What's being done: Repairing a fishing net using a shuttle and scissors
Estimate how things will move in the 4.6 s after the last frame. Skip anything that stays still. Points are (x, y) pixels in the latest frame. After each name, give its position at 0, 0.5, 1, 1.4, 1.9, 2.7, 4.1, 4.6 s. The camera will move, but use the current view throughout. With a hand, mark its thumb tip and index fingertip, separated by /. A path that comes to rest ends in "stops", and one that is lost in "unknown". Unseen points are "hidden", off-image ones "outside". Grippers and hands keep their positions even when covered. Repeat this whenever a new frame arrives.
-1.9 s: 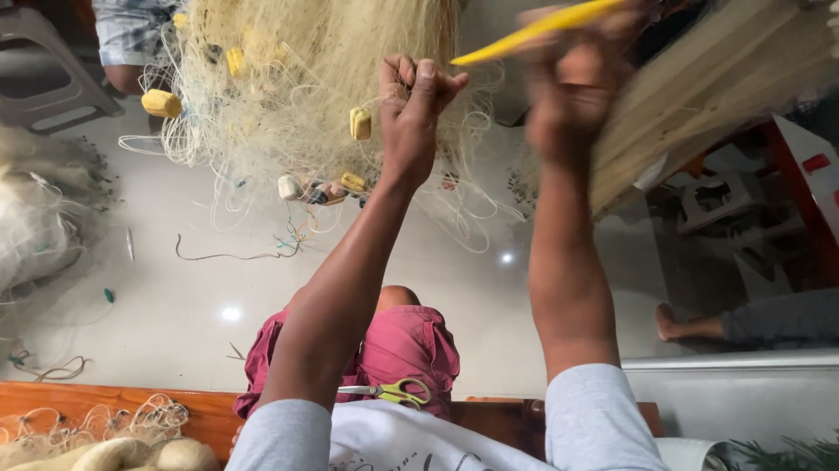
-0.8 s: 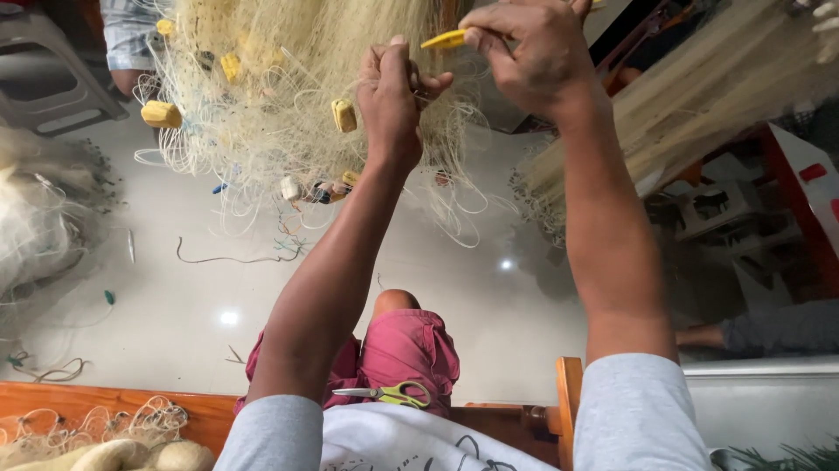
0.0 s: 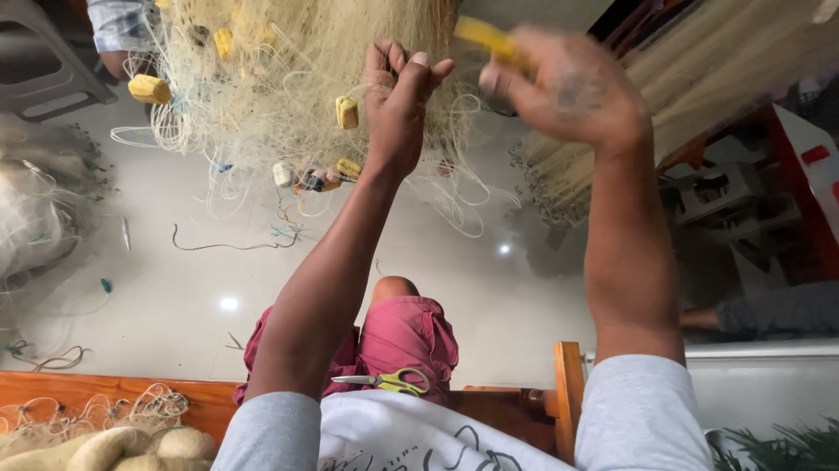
yellow netting shuttle: (509, 48) (504, 58) (519, 35) (538, 8) (480, 14) (428, 5) (508, 216) (505, 37)
left hand: (417, 60)/(404, 64) (418, 60)/(404, 65) (423, 57)/(408, 57) (414, 37)/(421, 30) (389, 16)/(400, 25) (404, 20)/(410, 33) (431, 61)/(398, 49) (378, 27)/(388, 44)
right hand: (490, 78)/(502, 70) outside/(479, 22) outside/(486, 22) (490, 10)/(478, 5) outside/(467, 13) (430, 25)/outside (507, 207)/(489, 203) (464, 34)/(457, 27)

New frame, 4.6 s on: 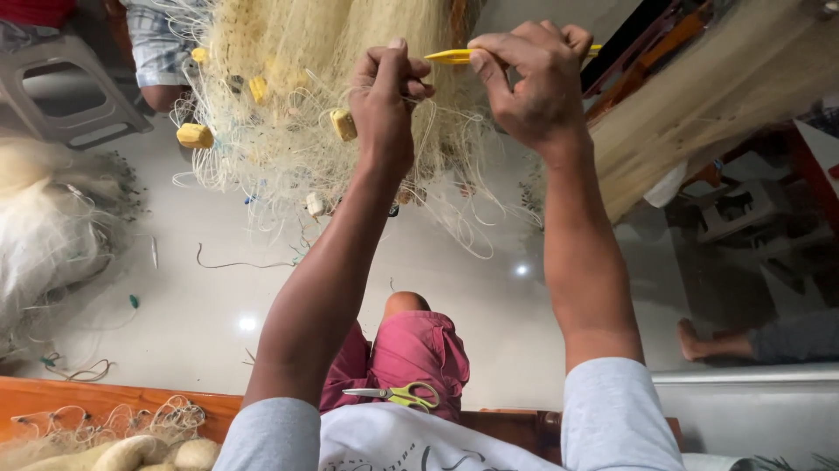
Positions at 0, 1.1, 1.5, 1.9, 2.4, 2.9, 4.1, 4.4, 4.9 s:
yellow netting shuttle: (514, 54) (549, 193) (530, 229) (520, 74) (434, 28) (657, 144) (449, 103) (429, 117) (416, 114)
cream fishing net with floats: (321, 92) (336, 96) (337, 93) (331, 86) (321, 84) (334, 90) (351, 94) (342, 90) (332, 85)
left hand: (394, 46)/(403, 62) (440, 62)/(425, 71) (448, 96)/(428, 82) (402, 52)/(409, 68) (421, 48)/(427, 68) (435, 59)/(442, 65) (443, 68)/(470, 64) (395, 61)/(434, 55) (393, 63)/(421, 53)
right hand: (475, 51)/(468, 45) (546, 210)/(524, 191) (535, 242)/(499, 242) (493, 65)/(481, 61) (448, 49)/(444, 13) (653, 170)/(648, 118) (457, 131)/(494, 74) (448, 337)/(448, 323) (421, 414)/(412, 394)

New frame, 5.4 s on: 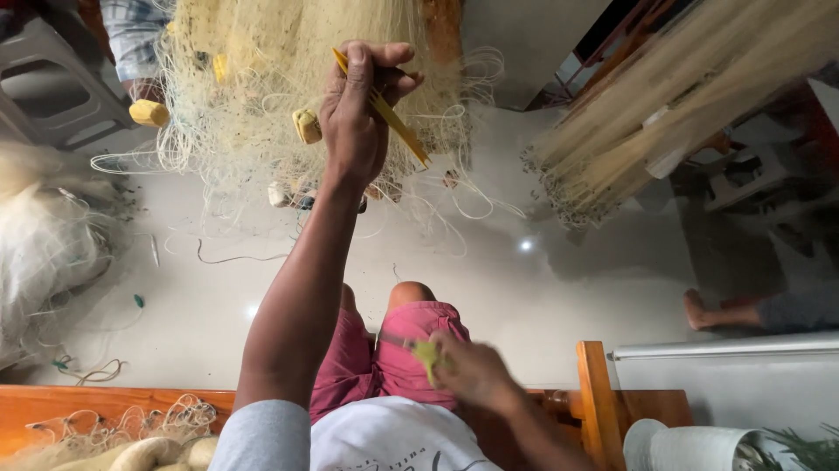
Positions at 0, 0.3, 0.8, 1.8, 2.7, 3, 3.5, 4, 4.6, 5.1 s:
yellow netting shuttle: (384, 110) (393, 121) (393, 125) (380, 111) (403, 98) (464, 150) (512, 290) (496, 177) (635, 230) (576, 300)
green-handled scissors: (422, 351) (513, 231) (482, 104) (512, 210) (414, 432) stops
cream fishing net with floats: (295, 85) (295, 92) (293, 86) (291, 82) (311, 82) (319, 77) (320, 98) (327, 107) (325, 104) (333, 101)
left hand: (356, 57)/(385, 53) (360, 62)/(392, 62) (354, 59)/(391, 61) (345, 46)/(374, 51) (358, 25)/(386, 17) (290, 17)/outside (290, 188)/(312, 161) (379, 292)/(388, 237) (145, 280)/(172, 249) (240, 290)/(261, 271)
right hand: (428, 363)/(433, 355) (510, 235)/(537, 206) (505, 135)/(503, 86) (515, 207)/(523, 169) (414, 145)/(434, 109) (476, 192)/(485, 171) (484, 299)/(474, 302) (513, 215)/(433, 155) (576, 216)/(567, 198) (518, 298)/(518, 258)

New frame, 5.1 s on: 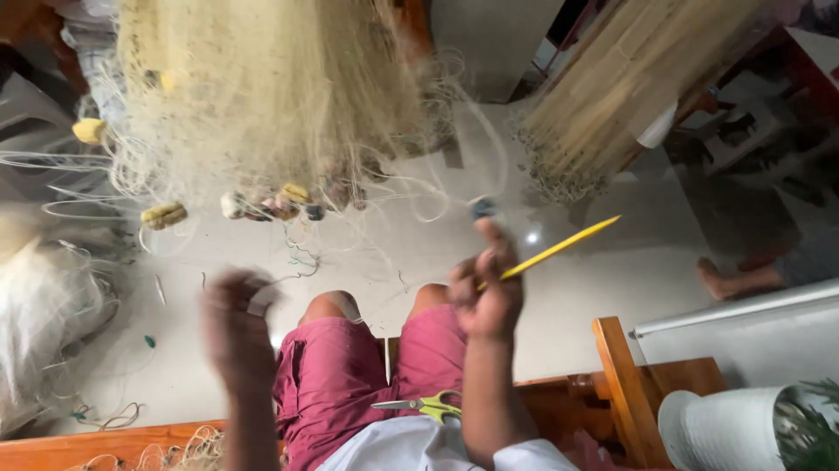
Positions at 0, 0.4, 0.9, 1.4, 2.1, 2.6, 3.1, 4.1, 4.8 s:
yellow netting shuttle: (548, 254) (419, 279) (461, 219) (439, 191) (552, 193) (559, 249) (448, 261) (388, 163) (580, 188)
cream fishing net with floats: (282, 98) (252, 100) (273, 100) (279, 102) (269, 110) (283, 118) (273, 112) (218, 113) (226, 124)
left hand: (222, 293)/(242, 274) (338, 275)/(321, 227) (244, 273)/(264, 231) (274, 286)/(304, 230) (212, 297)/(232, 269) (190, 295)/(215, 271) (388, 265)/(410, 250) (276, 282)/(284, 272) (208, 318)/(219, 317)
right hand: (491, 262)/(488, 225) (352, 293)/(339, 256) (457, 237)/(441, 229) (454, 177)/(411, 181) (552, 179)/(537, 174) (546, 238)/(533, 236) (422, 262)/(409, 247) (387, 151)/(323, 142) (563, 168)/(541, 148)

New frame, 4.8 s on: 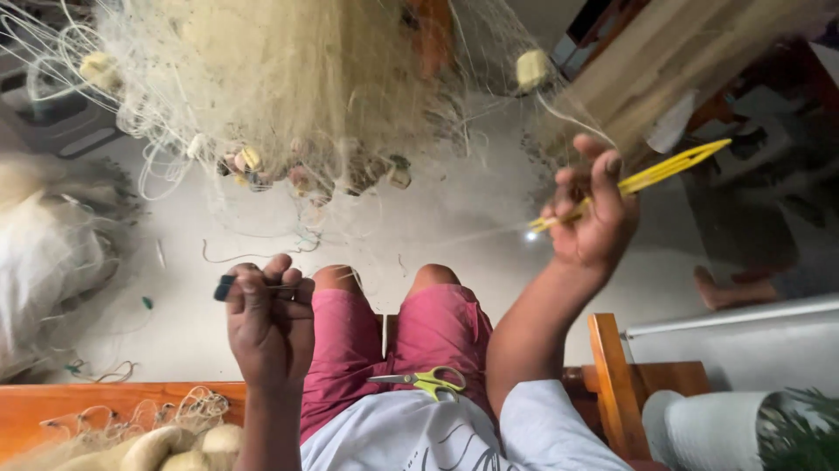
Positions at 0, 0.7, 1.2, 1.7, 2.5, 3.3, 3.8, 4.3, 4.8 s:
yellow netting shuttle: (629, 184) (623, 271) (509, 289) (431, 224) (486, 180) (419, 276) (462, 122) (513, 208) (540, 242)
cream fishing net with floats: (282, 85) (348, 95) (320, 92) (301, 99) (276, 78) (285, 89) (294, 83) (287, 75) (297, 88)
left hand: (244, 281)/(254, 282) (215, 272)/(233, 269) (296, 265)/(349, 256) (340, 292)/(348, 226) (110, 282)/(139, 248) (320, 281)/(336, 223) (139, 304)/(186, 243) (134, 260)/(168, 241) (194, 269)/(230, 253)
right hand: (614, 163)/(592, 140) (614, 250)/(592, 223) (480, 269)/(466, 239) (416, 199)/(377, 204) (452, 168)/(452, 145) (337, 312)/(343, 259) (469, 81)/(446, 58) (497, 186)/(486, 179) (531, 218)/(522, 214)

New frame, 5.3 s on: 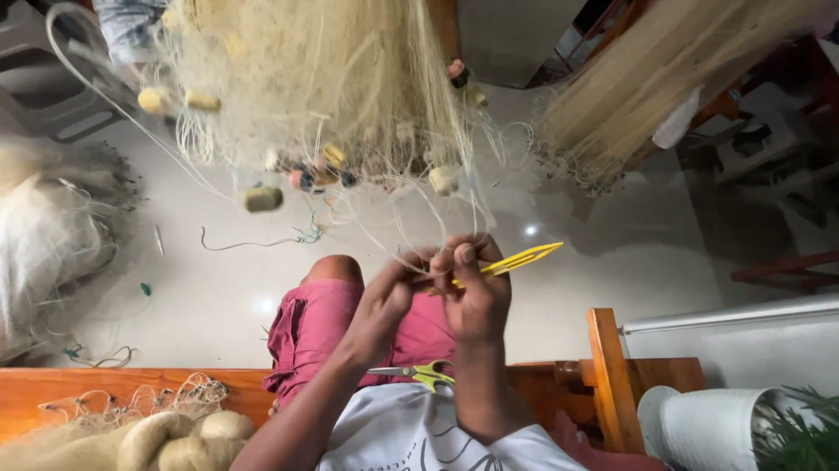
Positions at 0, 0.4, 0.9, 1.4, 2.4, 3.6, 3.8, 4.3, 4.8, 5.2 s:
yellow netting shuttle: (496, 268) (500, 228) (576, 173) (471, 119) (640, 196) (611, 237) (616, 236) (489, 282) (453, 220) (553, 157)
cream fishing net with floats: (315, 85) (313, 75) (319, 68) (278, 69) (318, 66) (327, 88) (316, 87) (302, 88) (326, 76) (329, 67)
left hand: (413, 286)/(432, 247) (377, 238)/(401, 219) (220, 236)/(254, 221) (274, 261)/(326, 254) (252, 288)/(276, 278) (265, 267)/(290, 265) (270, 263)/(293, 258) (396, 280)/(405, 265) (323, 277)/(365, 243) (183, 247)/(225, 237)
right hand: (468, 247)/(458, 243) (486, 197)/(468, 195) (573, 143)/(559, 143) (476, 90)/(414, 118) (606, 172)/(634, 165) (602, 213)/(611, 210) (608, 211)/(615, 206) (457, 265)/(472, 258) (463, 236)/(417, 193) (571, 116)/(555, 106)

